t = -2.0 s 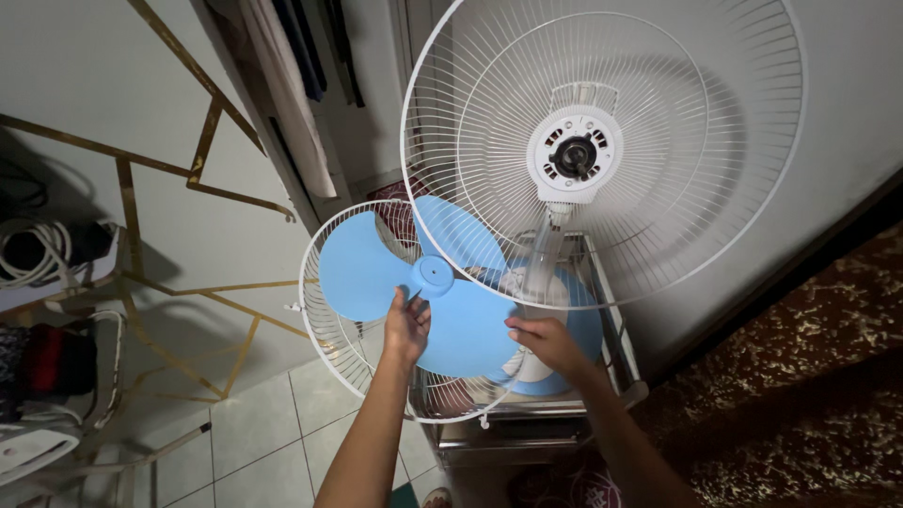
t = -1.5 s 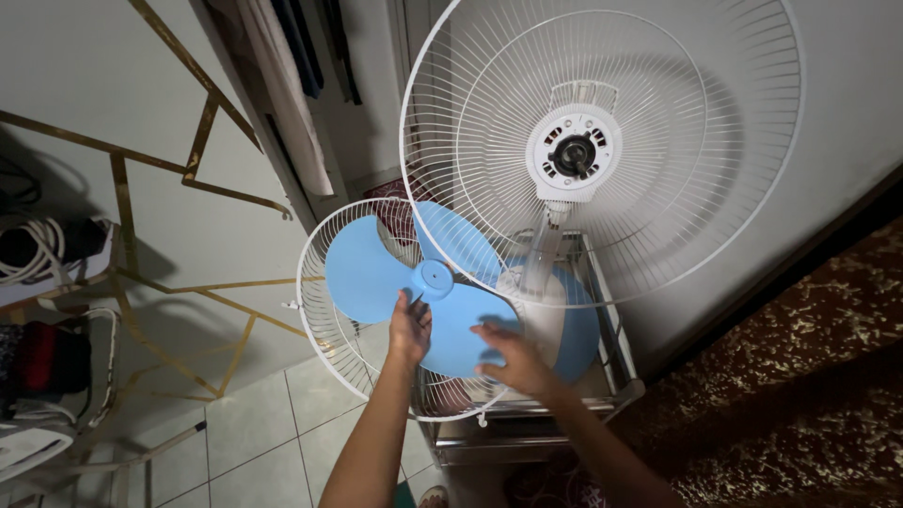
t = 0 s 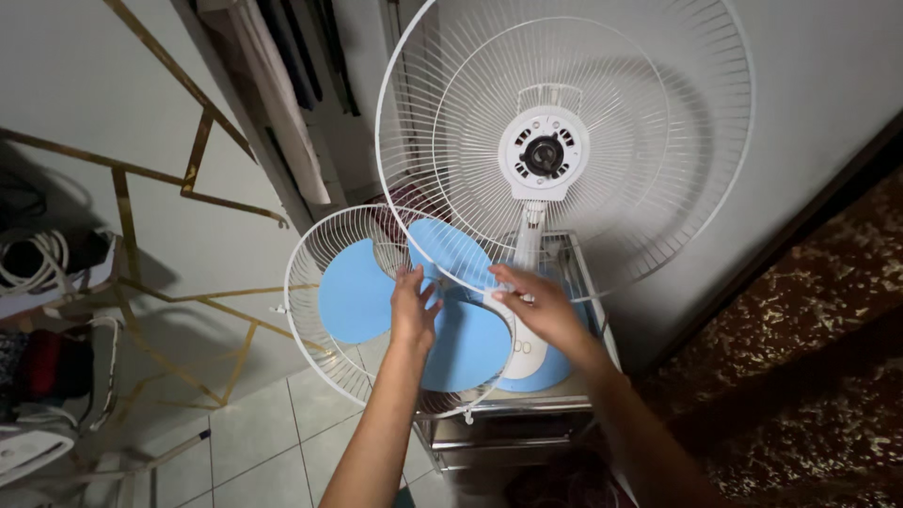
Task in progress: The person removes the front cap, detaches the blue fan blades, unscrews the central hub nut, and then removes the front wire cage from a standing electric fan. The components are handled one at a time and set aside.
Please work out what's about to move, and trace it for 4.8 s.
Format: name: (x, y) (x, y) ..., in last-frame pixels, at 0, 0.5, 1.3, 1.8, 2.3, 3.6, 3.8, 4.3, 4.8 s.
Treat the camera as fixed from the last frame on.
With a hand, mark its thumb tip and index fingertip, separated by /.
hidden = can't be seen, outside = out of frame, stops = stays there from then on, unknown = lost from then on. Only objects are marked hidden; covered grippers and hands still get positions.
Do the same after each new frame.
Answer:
left hand: (414, 270)/(408, 266) (400, 232)/(380, 214) (449, 220)/(436, 188) (538, 209)/(511, 159) (555, 204)/(522, 147) (578, 211)/(542, 147) (574, 209)/(540, 147) (582, 219)/(548, 156) (594, 223)/(549, 160)
right hand: (495, 296)/(492, 267) (529, 244)/(530, 210) (555, 207)/(566, 164) (550, 188)/(574, 141) (552, 185)/(569, 139) (553, 179)/(568, 128) (555, 176)/(568, 127) (562, 180)/(568, 133) (565, 172)/(559, 128)

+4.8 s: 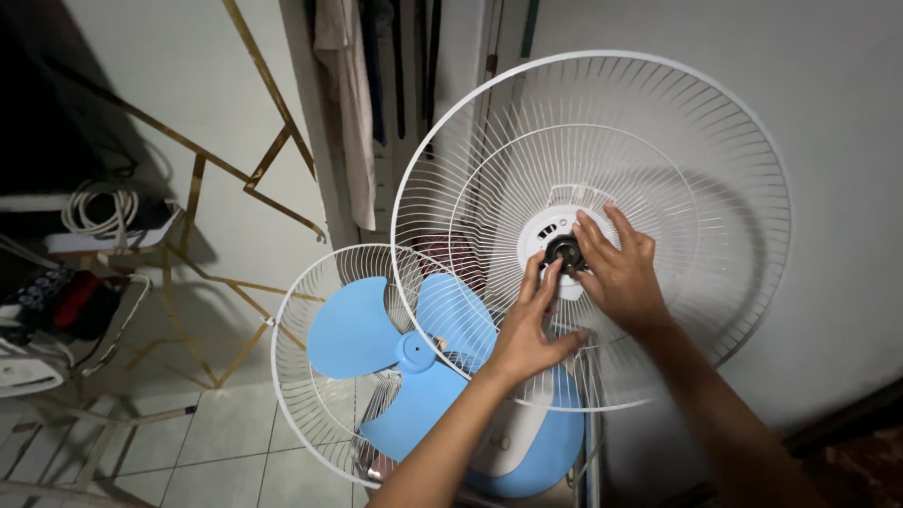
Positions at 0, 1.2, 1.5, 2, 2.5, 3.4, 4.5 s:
left hand: (584, 341)/(554, 258) (566, 292)/(539, 212) (568, 294)/(573, 214) (562, 299)/(564, 229) (565, 304)/(555, 237) (564, 303)/(542, 227) (561, 296)/(593, 230)
right hand: (575, 273)/(576, 228) (577, 285)/(586, 245) (552, 275)/(581, 234) (551, 272)/(577, 232) (557, 276)/(569, 231) (571, 277)/(597, 238) (585, 271)/(586, 238)

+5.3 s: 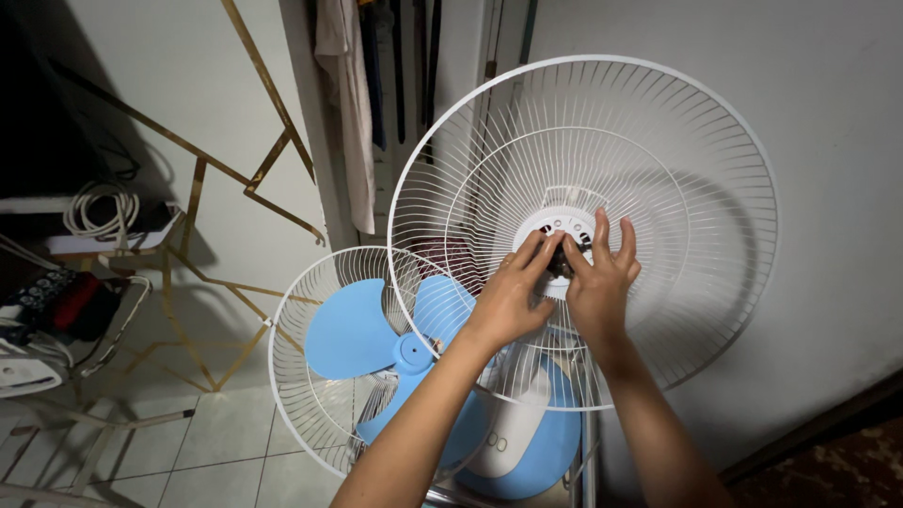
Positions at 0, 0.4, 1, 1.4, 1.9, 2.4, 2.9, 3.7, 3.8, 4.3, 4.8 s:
left hand: (549, 306)/(559, 229) (556, 294)/(561, 218) (559, 300)/(571, 233) (561, 303)/(567, 237) (562, 311)/(562, 235) (549, 291)/(552, 213) (583, 307)/(590, 229) (581, 317)/(573, 234) (581, 319)/(575, 231) (574, 319)/(567, 232) (566, 323)/(550, 236)
right hand: (584, 269)/(563, 238) (560, 280)/(581, 236) (562, 280)/(582, 238) (554, 282)/(579, 236) (566, 277)/(573, 229) (551, 280)/(582, 233) (546, 249)/(575, 222) (538, 258)/(565, 225) (541, 260)/(570, 224) (555, 278)/(586, 244) (562, 278)/(572, 232)

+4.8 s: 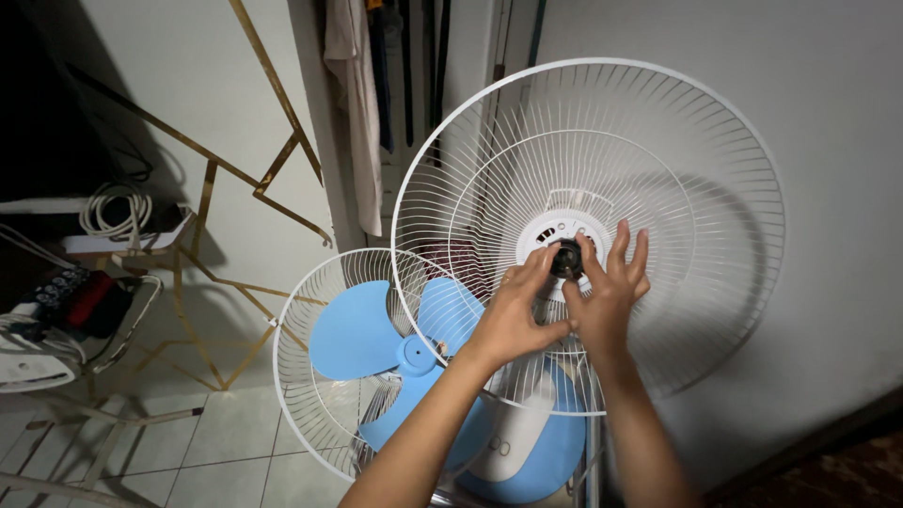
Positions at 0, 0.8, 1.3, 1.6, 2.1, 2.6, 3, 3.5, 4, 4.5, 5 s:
left hand: (571, 328)/(555, 241) (570, 314)/(550, 224) (588, 319)/(582, 230) (583, 321)/(574, 235) (579, 331)/(566, 237) (589, 323)/(570, 231) (586, 329)/(565, 236) (575, 323)/(546, 233) (591, 320)/(577, 230) (576, 329)/(561, 236) (574, 327)/(551, 235)
right hand: (568, 283)/(578, 237) (541, 283)/(586, 243) (547, 268)/(577, 236) (553, 272)/(572, 238) (572, 281)/(568, 237) (573, 283)/(582, 243) (587, 270)/(573, 237) (586, 273)/(575, 236) (555, 281)/(589, 247) (568, 282)/(573, 239) (550, 287)/(590, 238)

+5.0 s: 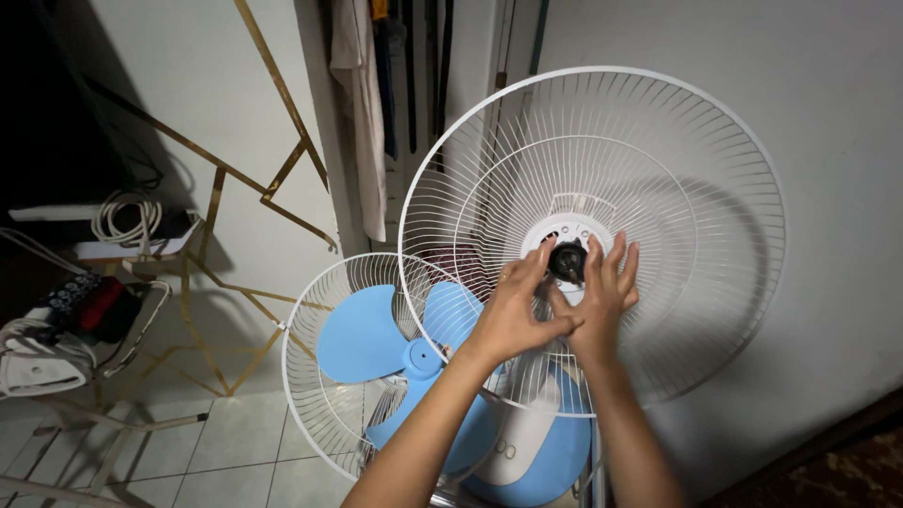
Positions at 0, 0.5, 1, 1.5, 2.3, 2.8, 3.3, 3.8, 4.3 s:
left hand: (573, 326)/(551, 236) (600, 322)/(582, 231) (593, 323)/(569, 231) (586, 320)/(559, 229) (584, 325)/(566, 236) (579, 330)/(555, 236) (603, 315)/(583, 221) (592, 319)/(577, 233) (582, 331)/(562, 246)
right hand: (550, 288)/(589, 239) (550, 263)/(583, 235) (556, 277)/(561, 241) (549, 292)/(582, 240) (558, 275)/(572, 239) (566, 280)/(563, 237) (550, 256)/(590, 226) (550, 274)/(587, 238) (569, 281)/(582, 242)

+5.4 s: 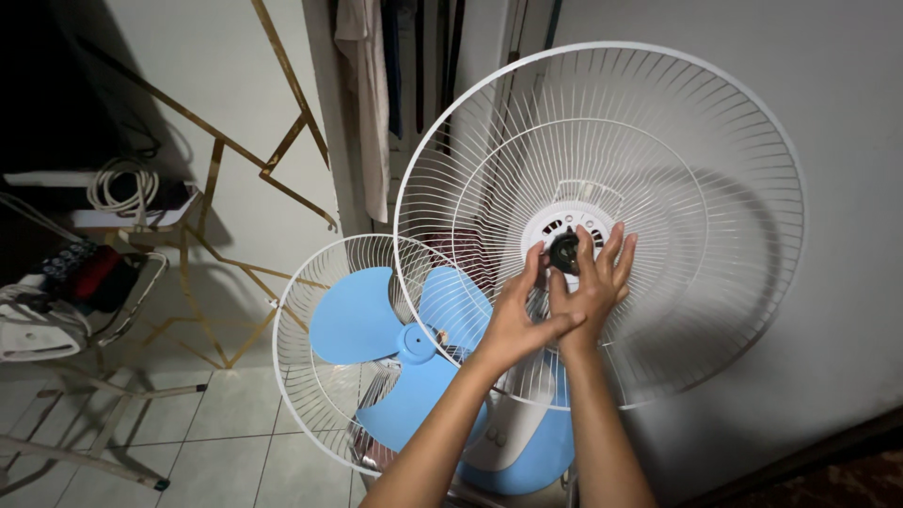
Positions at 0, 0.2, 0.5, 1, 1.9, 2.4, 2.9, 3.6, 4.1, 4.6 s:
left hand: (577, 322)/(538, 243) (577, 326)/(539, 245) (567, 306)/(525, 223) (584, 307)/(566, 214) (574, 308)/(545, 225) (576, 305)/(536, 235) (590, 296)/(548, 213) (589, 299)/(545, 217) (586, 306)/(549, 244) (572, 294)/(541, 245)
right hand: (553, 271)/(579, 230) (558, 273)/(577, 227) (542, 274)/(586, 233) (550, 270)/(588, 235) (577, 274)/(598, 236) (585, 267)/(582, 233) (571, 276)/(596, 242) (552, 272)/(588, 236) (581, 276)/(591, 241) (572, 284)/(601, 248)

